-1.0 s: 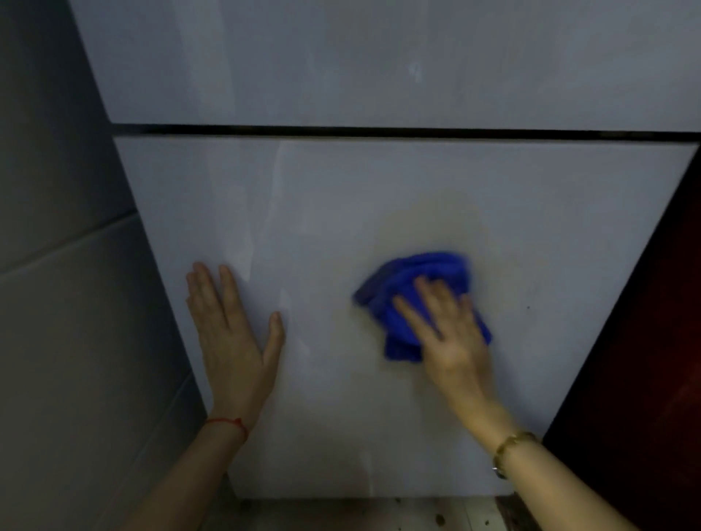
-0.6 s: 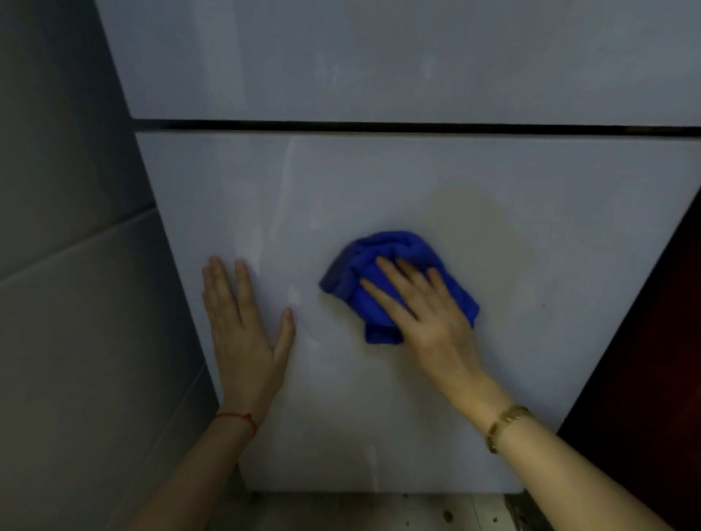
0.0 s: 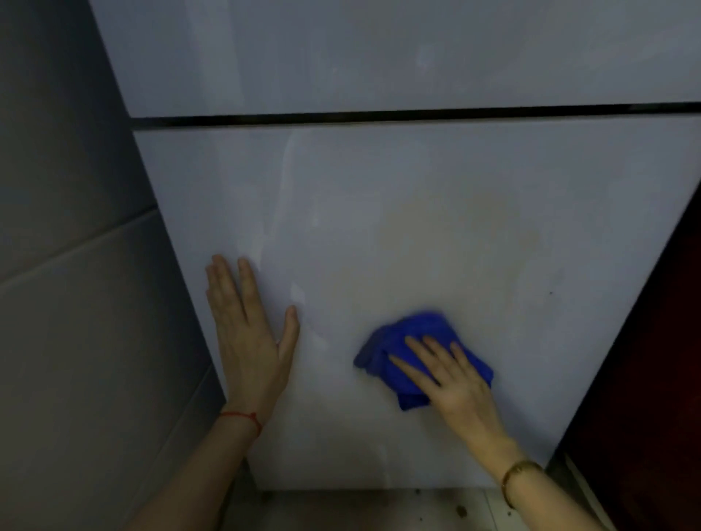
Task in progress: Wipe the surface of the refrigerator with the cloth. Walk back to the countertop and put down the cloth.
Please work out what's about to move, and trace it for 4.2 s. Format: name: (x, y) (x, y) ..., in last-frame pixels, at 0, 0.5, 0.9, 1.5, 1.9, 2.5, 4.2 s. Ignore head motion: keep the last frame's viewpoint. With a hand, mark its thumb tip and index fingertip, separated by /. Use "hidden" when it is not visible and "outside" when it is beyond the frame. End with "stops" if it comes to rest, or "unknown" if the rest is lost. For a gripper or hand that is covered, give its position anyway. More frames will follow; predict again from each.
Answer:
blue cloth: (422, 357) (492, 309) (469, 313) (476, 238) (383, 331) (511, 388) hidden
left hand: (288, 299)/(234, 259) (288, 301)/(233, 261) (289, 304)/(233, 262) (284, 303)/(234, 261) (278, 314)/(232, 271) (275, 372)/(279, 365) unknown
right hand: (426, 376)/(400, 343) (484, 336)/(486, 295) (472, 334)/(454, 297) (472, 271)/(466, 222) (383, 357)/(355, 326) (539, 403)/(505, 353) unknown

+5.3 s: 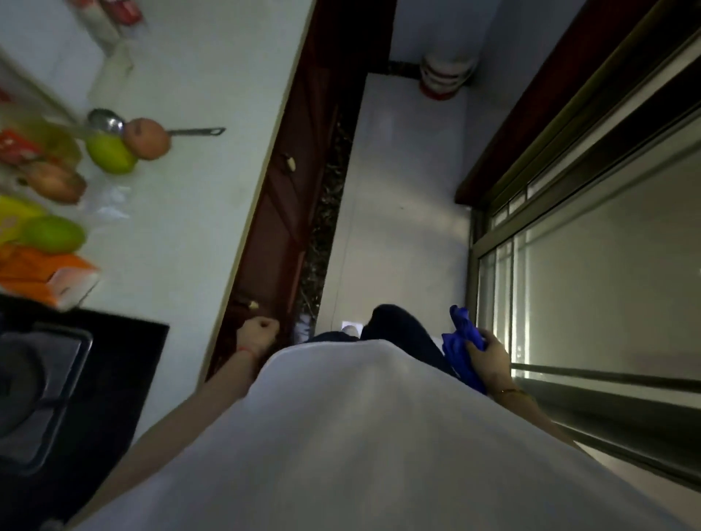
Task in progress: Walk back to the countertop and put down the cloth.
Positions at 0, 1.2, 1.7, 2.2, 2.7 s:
blue cloth: (463, 348) (456, 16) outside outside outside
left hand: (278, 330)/(281, 337) (334, 46)/(336, 58) (329, 1)/(328, 9) (284, 6)/(274, 12) (265, 65)/(254, 70)
right hand: (470, 346)/(471, 335) (459, 8)/(459, 16) outside outside (253, 4)/outside

